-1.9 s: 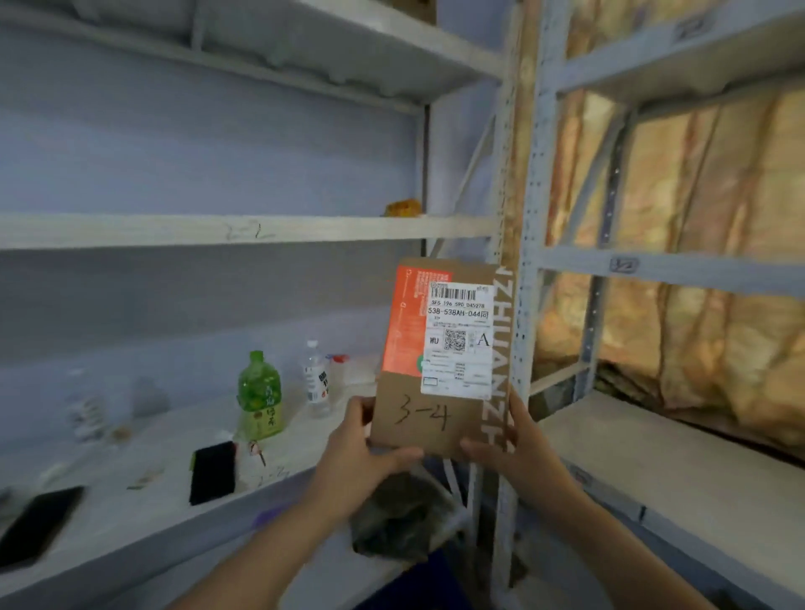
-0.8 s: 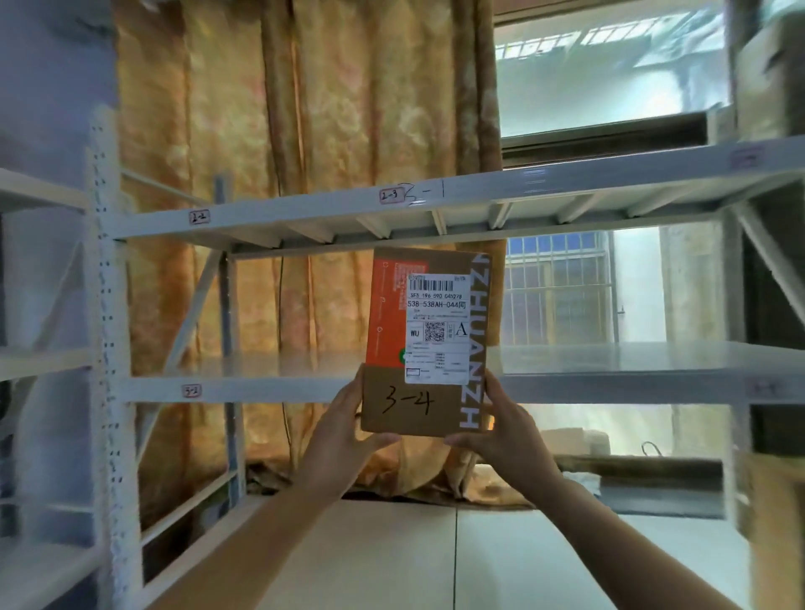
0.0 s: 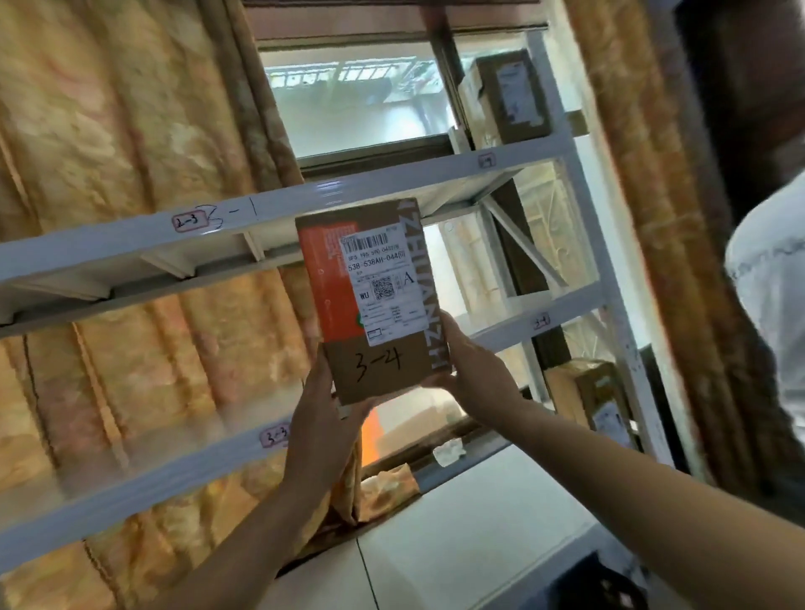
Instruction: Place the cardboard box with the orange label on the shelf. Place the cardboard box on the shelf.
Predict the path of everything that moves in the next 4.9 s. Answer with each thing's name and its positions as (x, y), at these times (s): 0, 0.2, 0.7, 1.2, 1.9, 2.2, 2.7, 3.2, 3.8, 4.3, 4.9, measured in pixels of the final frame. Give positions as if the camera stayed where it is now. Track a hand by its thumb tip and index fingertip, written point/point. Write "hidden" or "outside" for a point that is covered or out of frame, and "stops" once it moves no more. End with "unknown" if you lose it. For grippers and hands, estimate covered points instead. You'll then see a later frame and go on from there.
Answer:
cardboard box with orange label, marked 3-4: (375, 302) (454, 273) (561, 213) (553, 250) (552, 249) (552, 249) hidden hidden hidden hidden hidden
left hand: (382, 389)/(342, 334) (455, 354)/(415, 307) (554, 277)/(530, 238) (549, 293)/(523, 266) (546, 304)/(520, 275) (512, 409)/(514, 348) outside unknown
right hand: (417, 374)/(426, 310) (495, 322)/(493, 282) (605, 211)/(573, 224) (584, 264)/(569, 256) (586, 281)/(595, 256) (539, 334)/(522, 316) (269, 564)/(227, 542) outside unknown

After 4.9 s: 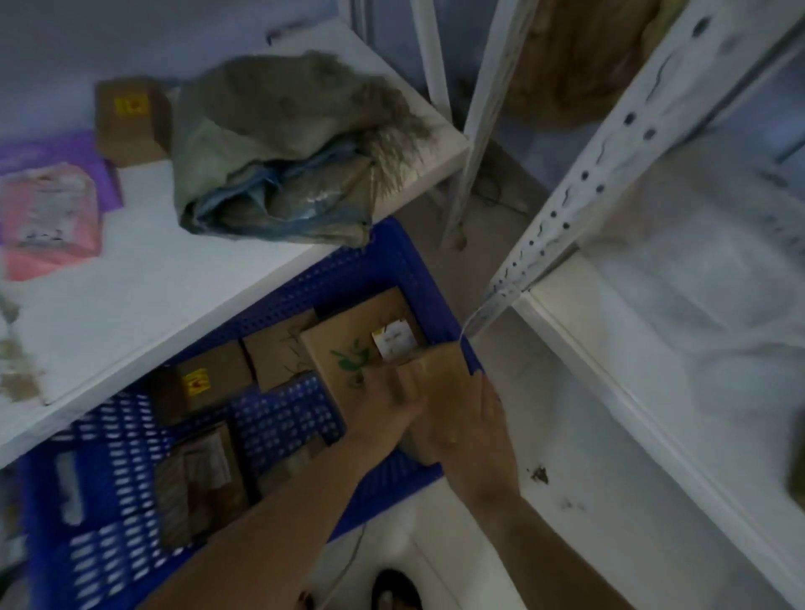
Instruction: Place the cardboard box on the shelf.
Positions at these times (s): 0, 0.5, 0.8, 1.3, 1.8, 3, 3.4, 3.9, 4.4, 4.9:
taped cardboard box marked 3-3: (434, 396) (364, 413) (351, 405) (370, 357) (362, 392) hidden hidden hidden hidden hidden
left hand: (428, 399)/(390, 366) (399, 397)/(300, 399) (325, 401)/(305, 401) (323, 377)/(356, 372) (216, 438)/(265, 349) unknown
right hand: (422, 417)/(467, 367) (390, 448)/(377, 419) (397, 467)/(406, 428) (358, 410)/(415, 379) (562, 334)/(526, 327) unknown

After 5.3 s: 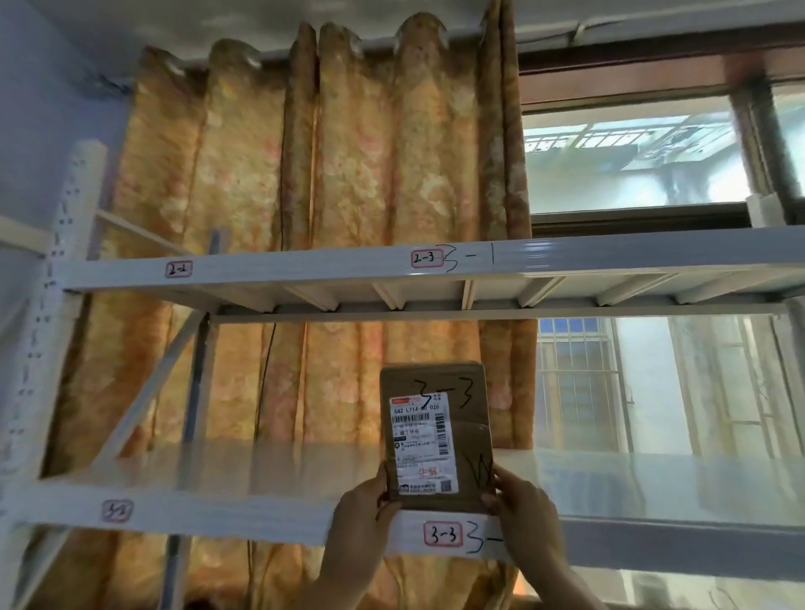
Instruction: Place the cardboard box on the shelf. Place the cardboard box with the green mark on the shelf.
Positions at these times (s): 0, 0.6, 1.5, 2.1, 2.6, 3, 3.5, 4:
left hand: (398, 497)/(402, 454) (405, 492)/(375, 452) (159, 604)/(174, 553) unknown
right hand: (486, 492)/(478, 456) (477, 493)/(501, 455) outside/(220, 551) unknown

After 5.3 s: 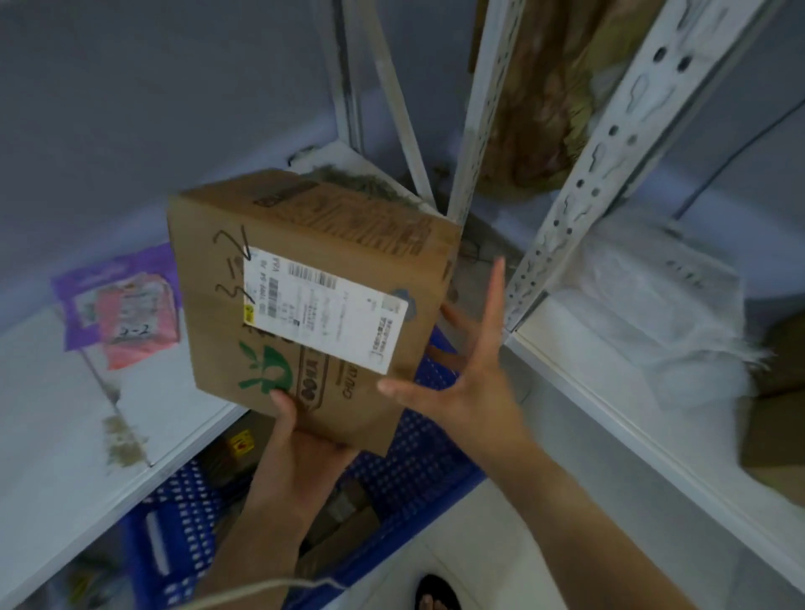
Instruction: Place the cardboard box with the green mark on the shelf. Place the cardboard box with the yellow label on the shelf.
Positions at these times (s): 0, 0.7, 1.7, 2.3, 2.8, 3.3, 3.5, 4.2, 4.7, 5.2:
cardboard box with green logo, marked 3-2: (314, 308) (360, 32) hidden hidden hidden hidden hidden hidden hidden hidden
right hand: (376, 388)/(494, 260) outside/(762, 226) unknown

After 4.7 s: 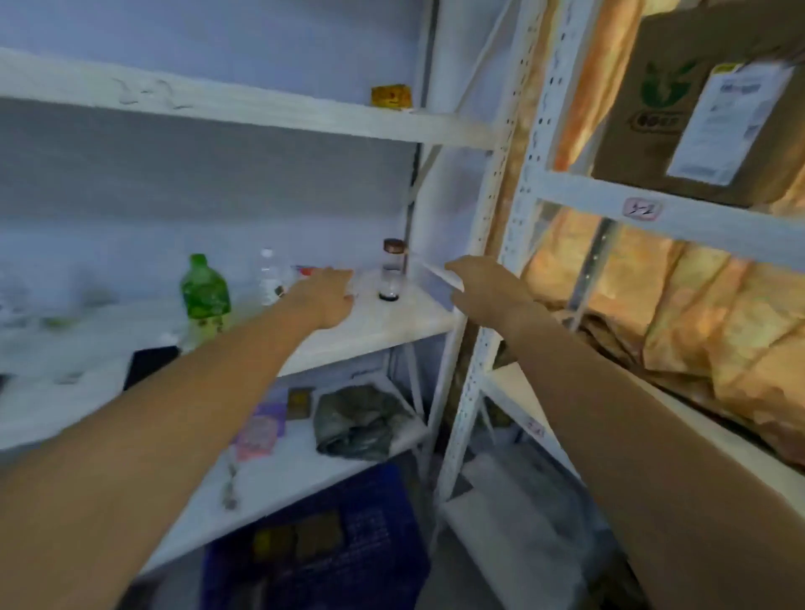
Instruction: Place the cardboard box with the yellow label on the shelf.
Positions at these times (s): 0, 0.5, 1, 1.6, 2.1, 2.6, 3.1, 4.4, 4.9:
flat cardboard box with yellow label, marked 2-3: hidden outside outside outside (294, 599) (300, 519) (307, 448) outside outside
left hand: (351, 293)/(347, 268) (219, 468)/(223, 442) (217, 575)/(223, 553) outside outside/(263, 604) (280, 530)/(277, 531) (324, 477)/(324, 472) (289, 75)/(298, 48) outside
right hand: (458, 287)/(449, 262) (298, 428)/(298, 410) (300, 559)/(300, 546) outside (318, 595)/(327, 587) (319, 539)/(323, 529) (318, 488)/(327, 465) (439, 66)/(458, 15) outside

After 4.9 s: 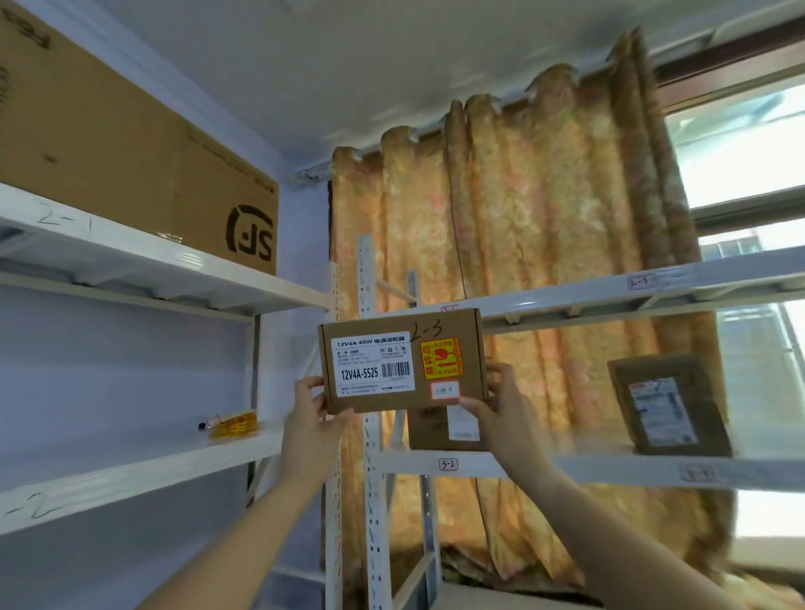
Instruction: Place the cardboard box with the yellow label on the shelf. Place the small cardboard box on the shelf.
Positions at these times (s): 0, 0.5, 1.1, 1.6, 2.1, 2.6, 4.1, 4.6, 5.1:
flat cardboard box with yellow label, marked 2-3: (402, 361) (604, 295) (668, 256) (644, 228) (634, 246) (636, 248) hidden hidden hidden
left hand: (351, 410)/(330, 382) (558, 349)/(541, 311) (623, 300)/(594, 270) (594, 269)/(591, 242) (593, 280)/(583, 260) (594, 292)/(586, 264) outside outside outside
right hand: (460, 395)/(473, 370) (686, 330)/(676, 308) (741, 278)/(746, 250) (690, 248)/(702, 229) (669, 262)/(688, 239) (669, 268)/(700, 230) outside outside outside

